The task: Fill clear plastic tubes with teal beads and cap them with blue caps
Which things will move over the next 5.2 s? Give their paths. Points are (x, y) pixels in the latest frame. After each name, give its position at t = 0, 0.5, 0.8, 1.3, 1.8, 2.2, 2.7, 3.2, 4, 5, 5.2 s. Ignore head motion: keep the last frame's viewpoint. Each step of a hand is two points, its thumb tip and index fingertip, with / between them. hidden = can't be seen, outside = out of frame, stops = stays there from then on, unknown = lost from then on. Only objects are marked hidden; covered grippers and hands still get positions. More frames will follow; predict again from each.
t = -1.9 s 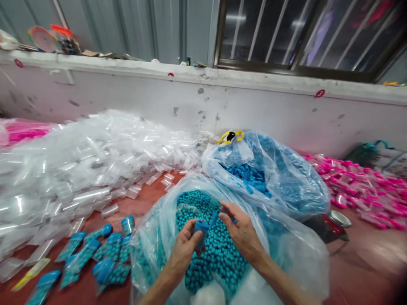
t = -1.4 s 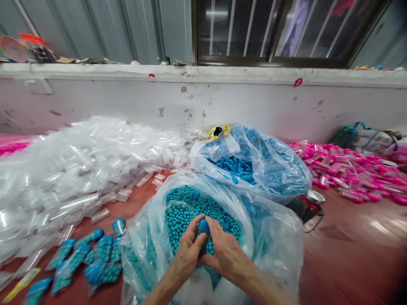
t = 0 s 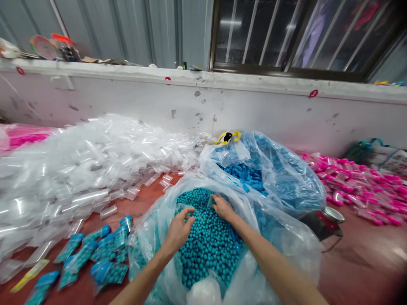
clear tube of teal beads with blue cap: hidden (201, 221) (199, 224) (206, 227) (199, 237) (198, 243) (208, 239) (208, 240) (207, 241) (140, 224) (121, 219)
left hand: (192, 218)/(194, 212) (203, 220)/(205, 219) (200, 230)/(199, 230) (212, 231)/(209, 230) (205, 231)/(203, 229) (207, 236)/(203, 237) (213, 239)/(209, 237) (213, 240)/(210, 227) (211, 242)/(210, 230) (145, 224)/(145, 216) (128, 219)/(129, 209)
right hand: (215, 205)/(209, 196) (212, 209)/(208, 207) (204, 216)/(206, 221) (214, 198)/(211, 206) (214, 231)/(215, 237) (216, 242)/(213, 243) (219, 232)/(213, 228) (217, 234)/(210, 237) (213, 242)/(207, 226) (205, 236)/(200, 229) (203, 207)/(198, 208)

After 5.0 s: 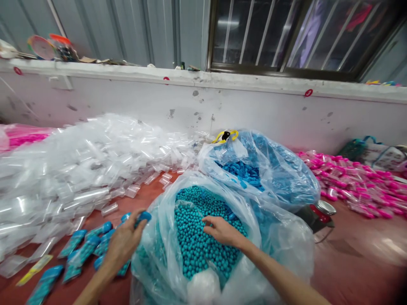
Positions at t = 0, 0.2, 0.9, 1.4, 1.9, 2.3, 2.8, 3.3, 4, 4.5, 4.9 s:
clear tube of teal beads with blue cap: (141, 220) (123, 216) (124, 204) stops
large clear plastic bag of teal beads: (212, 237) (212, 237) (212, 237) (212, 237) (212, 237) (213, 241) (220, 239) (230, 232) (230, 229) (236, 224) (236, 227)
left hand: (147, 219)/(147, 212) (130, 215)/(130, 206) (166, 219)/(160, 204) (164, 232)/(157, 219) (161, 246)/(160, 226) (152, 292)/(177, 262) (173, 226)/(177, 226) (205, 203)/(205, 179) (182, 218)/(183, 222) (189, 167)/(190, 171) (188, 194)/(179, 180)
right hand: (205, 230)/(200, 223) (203, 203)/(198, 204) (196, 246)/(196, 241) (208, 231)/(208, 228) (225, 213)/(223, 205) outside/(209, 261) (233, 227)/(225, 205) (240, 198)/(241, 184) (257, 188)/(256, 179) (263, 188)/(263, 181) (264, 190)/(264, 182)

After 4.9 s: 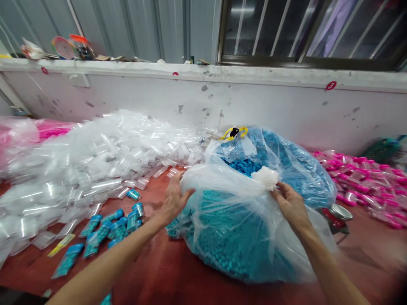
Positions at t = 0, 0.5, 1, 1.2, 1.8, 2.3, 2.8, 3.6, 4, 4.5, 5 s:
large clear plastic bag of teal beads: (239, 224) (238, 227) (234, 220) (234, 218) (230, 217) (224, 232) (219, 224) (220, 238) (219, 238) (210, 240) (213, 236)
left hand: (193, 189)/(185, 175) (177, 220)/(177, 217) (167, 211)/(170, 214) (175, 199)/(177, 204) (161, 210)/(162, 209) (188, 249)/(189, 244) (196, 257)/(201, 255) unknown
right hand: (271, 189)/(272, 181) (205, 232)/(204, 224) (232, 218)/(238, 229) (238, 212)/(246, 223) (228, 229)/(231, 242) (188, 292)/(192, 288) (256, 242)/(252, 232) (280, 304)/outside unknown

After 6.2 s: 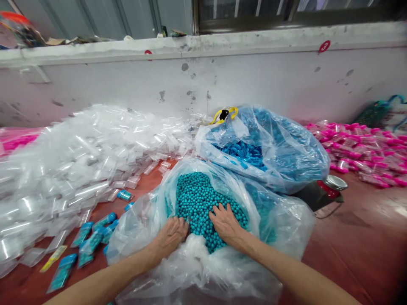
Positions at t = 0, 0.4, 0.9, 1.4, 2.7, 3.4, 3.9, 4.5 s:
large clear plastic bag of teal beads: (207, 224) (206, 223) (203, 231) (210, 225) (209, 225) (210, 220) (211, 218) (206, 226)
right hand: (215, 219)/(212, 218) (217, 221)/(213, 222) (220, 255)/(212, 232) (257, 232)/(255, 240) unknown

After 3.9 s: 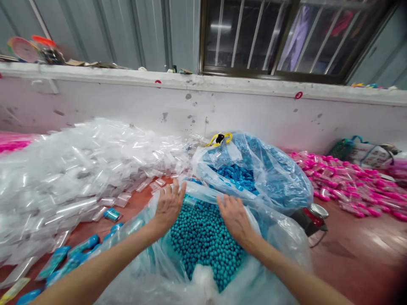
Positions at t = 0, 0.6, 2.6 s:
large clear plastic bag of teal beads: (205, 244) (197, 254) (201, 253)
left hand: (176, 199)/(183, 186) (162, 279)/(166, 273) (178, 211)/(176, 207)
right hand: (225, 211)/(218, 200) (207, 283)/(195, 264) (191, 207)/(187, 208)

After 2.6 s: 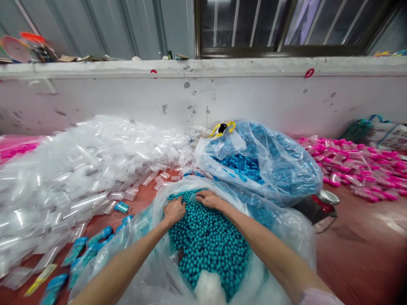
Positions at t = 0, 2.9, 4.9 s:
bunch of empty clear plastic tubes: hidden (170, 154) (179, 209)
left hand: (184, 202)/(182, 198) (163, 151)/(161, 151) unknown
right hand: (196, 199)/(193, 199) (176, 144)/(171, 143) (166, 155)/(167, 152)

